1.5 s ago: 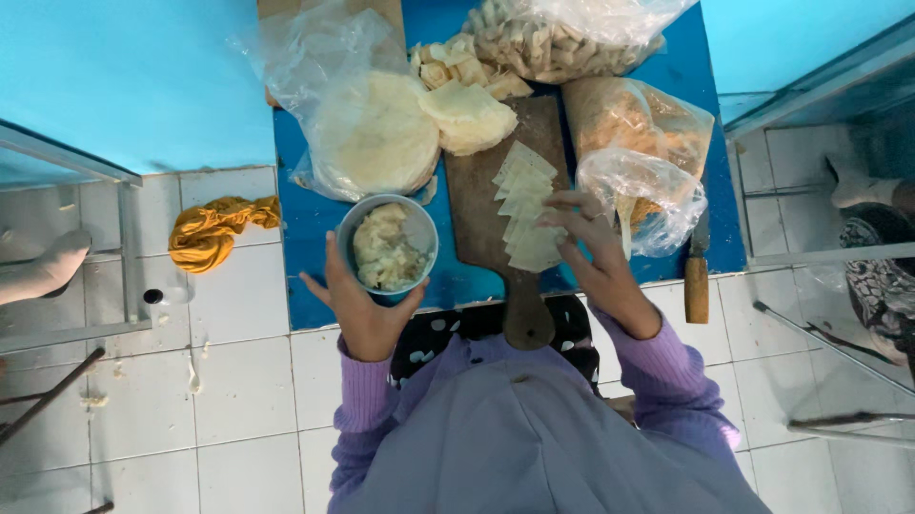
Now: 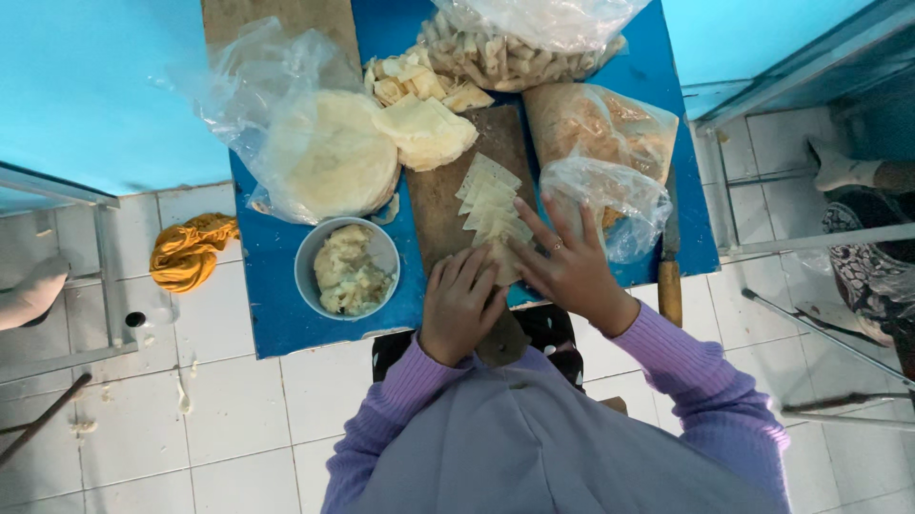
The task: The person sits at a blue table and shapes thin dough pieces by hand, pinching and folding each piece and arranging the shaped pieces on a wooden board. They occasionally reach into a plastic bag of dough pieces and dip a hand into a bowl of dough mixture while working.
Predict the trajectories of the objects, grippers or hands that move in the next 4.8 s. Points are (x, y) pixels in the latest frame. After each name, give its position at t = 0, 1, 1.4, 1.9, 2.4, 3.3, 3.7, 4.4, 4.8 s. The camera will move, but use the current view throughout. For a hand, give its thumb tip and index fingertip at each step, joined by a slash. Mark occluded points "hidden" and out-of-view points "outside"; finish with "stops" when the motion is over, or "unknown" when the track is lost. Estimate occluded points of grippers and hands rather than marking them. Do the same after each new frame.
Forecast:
light blue bowl of dough paste: (347, 268) (347, 268) (347, 268) (347, 268) (347, 268) (347, 268) (347, 268) (388, 263) (384, 258)
left hand: (504, 289)/(495, 266) (504, 283)/(490, 241) (501, 282)/(491, 240) (496, 274)/(488, 233) (494, 259)/(482, 221) (495, 259)/(484, 223) (398, 299)/(288, 306) (424, 286)/(361, 270) (422, 286)/(343, 265)
right hand: (520, 267)/(515, 241) (513, 239)/(519, 212) (504, 246)/(505, 224) (509, 241)/(501, 210) (509, 232)/(507, 202) (507, 223)/(514, 196) (492, 263)/(477, 233) (407, 308)/(403, 250) (427, 293)/(418, 240)

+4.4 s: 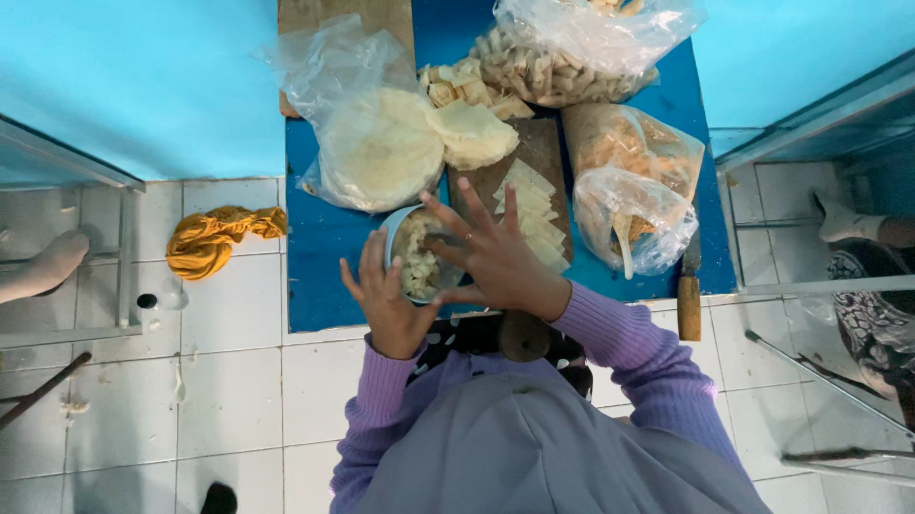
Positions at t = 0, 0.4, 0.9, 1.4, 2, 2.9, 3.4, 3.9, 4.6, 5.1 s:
light blue bowl of dough paste: (420, 254) (416, 251) (396, 246) stops
left hand: (448, 283)/(397, 257) (446, 284)/(379, 251) (494, 298)/(473, 262) (517, 243)/(507, 210) (517, 246)/(508, 208) (516, 245)/(509, 209) (516, 244)/(509, 206) (515, 244)/(508, 204) (512, 271)/(493, 255) (505, 263)/(497, 265)
right hand: (432, 301)/(433, 246) (457, 285)/(450, 237) (552, 208)/(535, 195) (523, 225)/(531, 197) (522, 224)/(526, 198) (519, 214)/(520, 183) (516, 202)/(522, 160) (512, 202)/(518, 162) (607, 249)/(641, 222) (728, 204)/(751, 176)

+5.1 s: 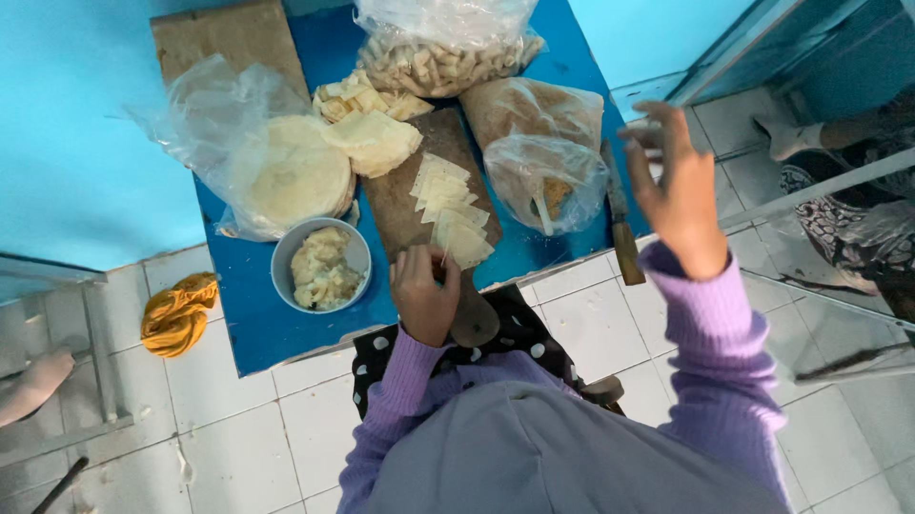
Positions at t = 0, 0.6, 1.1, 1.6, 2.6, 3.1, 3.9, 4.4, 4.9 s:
white plastic spoon: (542, 207) (542, 207) (542, 207) (544, 213) (563, 208) (558, 211) (489, 251) (493, 255) (554, 212)
left hand: (451, 257)/(442, 261) (453, 259)/(444, 266) (452, 260)/(443, 265) (442, 261)/(419, 247) (437, 268)/(417, 248) (438, 272)/(422, 250) (435, 273)/(418, 253) (441, 271)/(428, 257) (449, 273)/(444, 262)
right hand: (634, 144)/(645, 112) (552, 95)/(540, 49) (506, 128)/(491, 79) (554, 241)/(563, 202) (590, 218)/(608, 206) (588, 219)/(604, 208) (530, 256)/(545, 243) (535, 282)/(548, 282) (506, 257)/(523, 242)

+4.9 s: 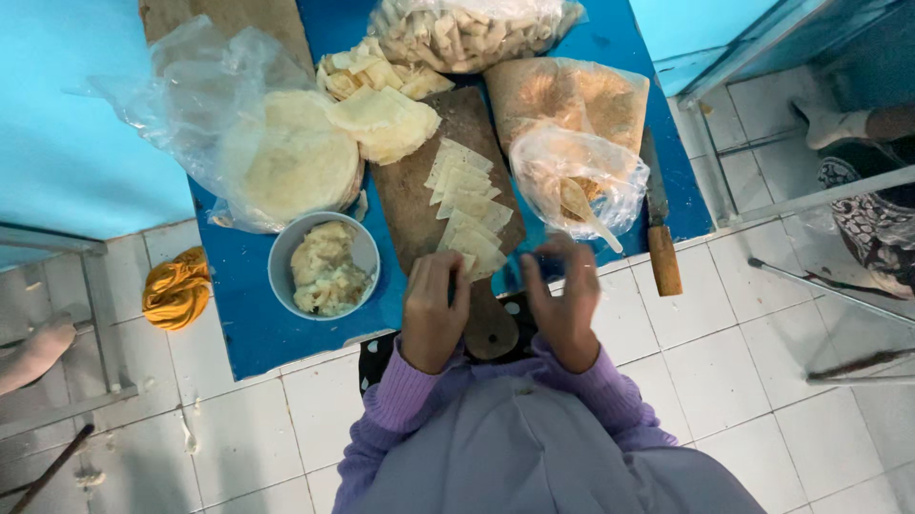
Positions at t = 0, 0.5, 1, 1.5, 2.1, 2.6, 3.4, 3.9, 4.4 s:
thin pale dough wrapper: (473, 254) (469, 250) (471, 248) (467, 248) (463, 241) (467, 238) (452, 222) (497, 209) (478, 263)
left hand: (462, 271)/(457, 259) (466, 275)/(466, 260) (471, 277)/(469, 263) (460, 263)/(460, 250) (459, 265)/(462, 252) (462, 245)/(460, 242) (446, 248)/(439, 221) (450, 244)/(441, 220) (480, 273)/(481, 249)
right hand: (525, 255)/(545, 241) (487, 268)/(502, 246) (491, 278)/(487, 250) (488, 256)/(485, 223) (480, 258)/(470, 224) (482, 254)/(470, 220) (469, 241)/(465, 209) (509, 220)/(526, 171) (496, 260)/(505, 207)

